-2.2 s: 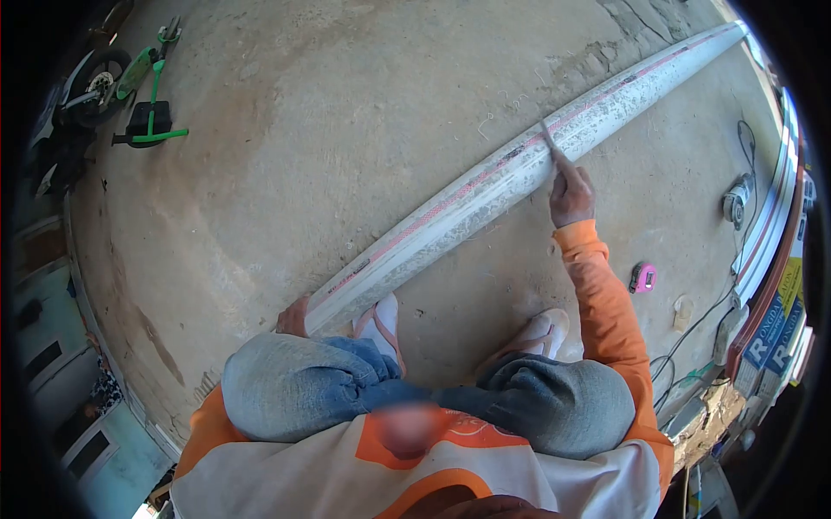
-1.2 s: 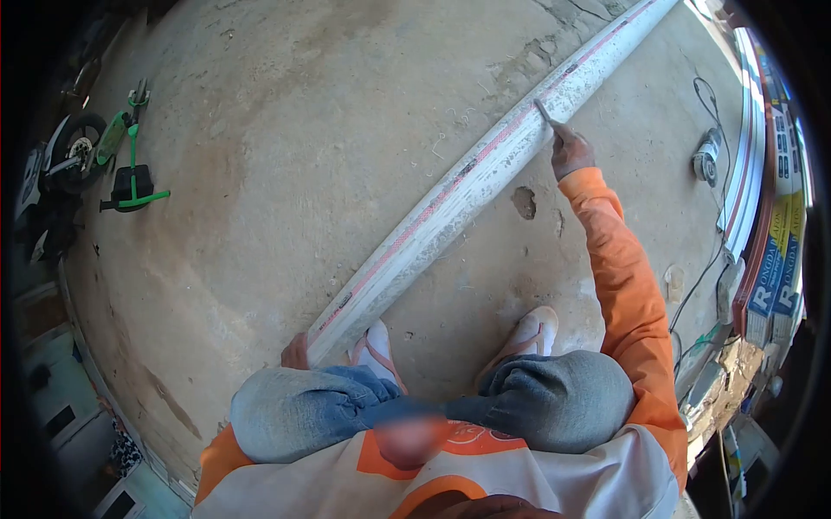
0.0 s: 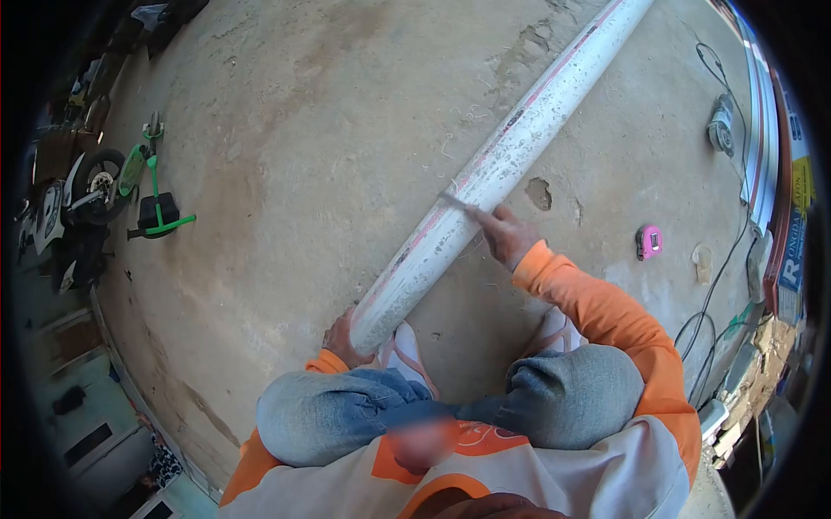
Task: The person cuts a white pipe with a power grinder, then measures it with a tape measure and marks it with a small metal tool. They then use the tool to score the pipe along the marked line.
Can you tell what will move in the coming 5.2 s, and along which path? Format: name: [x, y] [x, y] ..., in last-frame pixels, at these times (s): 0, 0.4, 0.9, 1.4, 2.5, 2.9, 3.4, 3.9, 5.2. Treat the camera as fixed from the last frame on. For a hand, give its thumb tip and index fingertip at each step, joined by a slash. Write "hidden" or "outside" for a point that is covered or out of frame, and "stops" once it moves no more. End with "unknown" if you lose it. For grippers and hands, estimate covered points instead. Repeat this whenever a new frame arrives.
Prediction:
long white pipe with red stripe: [448, 228] [450, 231] [452, 228] [465, 208] [453, 214] [456, 215] [469, 193] [479, 171] [470, 184]
thin flat metal blade: [456, 202] [437, 234] [526, 122] [567, 96] [473, 156] [530, 108] [578, 92] [636, 77] [436, 212]
left hand: [374, 348]/[354, 305] [377, 347]/[352, 308] [381, 346]/[351, 311] [383, 345]/[355, 304] [376, 343]/[349, 310] [385, 339]/[349, 315] [396, 323]/[360, 281] [399, 307]/[374, 256] [396, 316]/[371, 262]
right hand: [489, 226]/[469, 208] [476, 252]/[452, 238] [543, 150]/[532, 127] [570, 129]/[561, 108] [509, 184]/[488, 160] [549, 132]/[537, 113] [593, 116]/[587, 102] [644, 93]/[640, 88] [494, 205]/[469, 186]

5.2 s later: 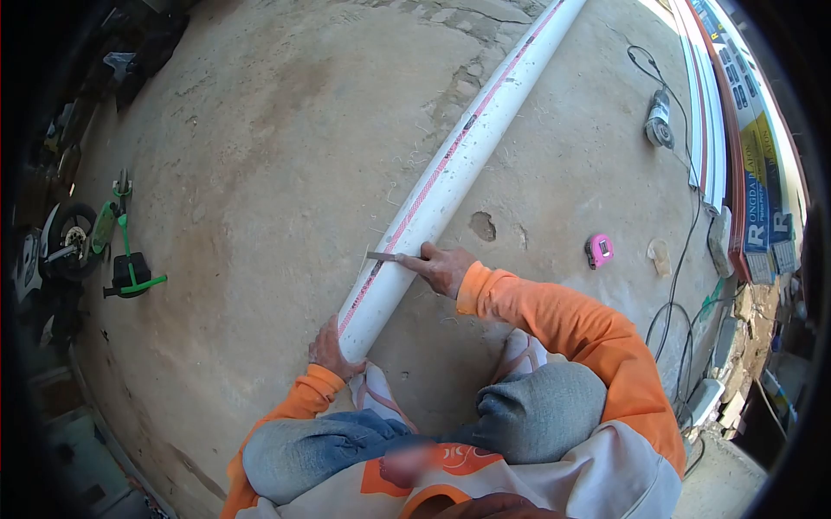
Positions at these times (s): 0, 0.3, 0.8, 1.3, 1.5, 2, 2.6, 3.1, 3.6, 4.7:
long white pipe with red stripe: [415, 227] [407, 250] [405, 293] [412, 277] [417, 266] [423, 288] [434, 226] [420, 185] [436, 154] [471, 151]
thin flat metal blade: [384, 257] [478, 127] [454, 148] [438, 180] [421, 194] [402, 242] [529, 113] [643, 197] [647, 210] [660, 203]
pink tape measure: [599, 250] [599, 250] [599, 250] [599, 250] [599, 250] [599, 250] [599, 250] [599, 250] [599, 250] [561, 257]
left hand: [362, 358]/[333, 310] [337, 403]/[308, 370] [319, 392]/[305, 373] [361, 367]/[333, 322] [365, 367]/[334, 315] [346, 399]/[313, 365] [373, 383]/[336, 357] [401, 281]/[387, 245] [508, 157]/[482, 121] [652, 203]/[625, 213]
right hand: [437, 243]/[411, 229] [501, 147]/[488, 132] [471, 159]/[460, 150] [454, 193]/[441, 179] [436, 203]/[421, 192] [444, 257]/[421, 241] [549, 137]/[542, 125] [642, 207]/[645, 206] [630, 224]/[641, 217] [638, 219]/[630, 228]

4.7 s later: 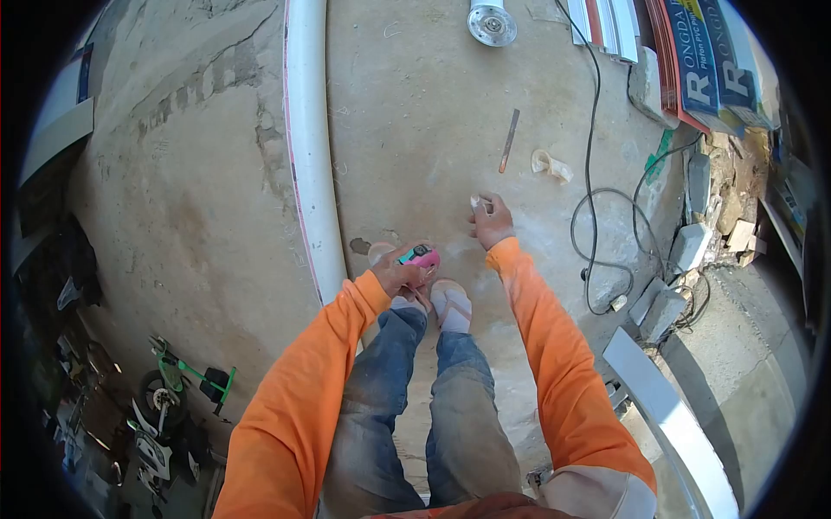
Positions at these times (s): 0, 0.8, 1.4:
thin flat metal blade: [508, 145] [467, 75] hidden
pink tape measure: [419, 258] [279, 129] outside
left hand: [428, 266]/[430, 244] [247, 18]/[268, 36] unknown
right hand: [473, 197]/[476, 195] [472, 88]/[479, 93] unknown

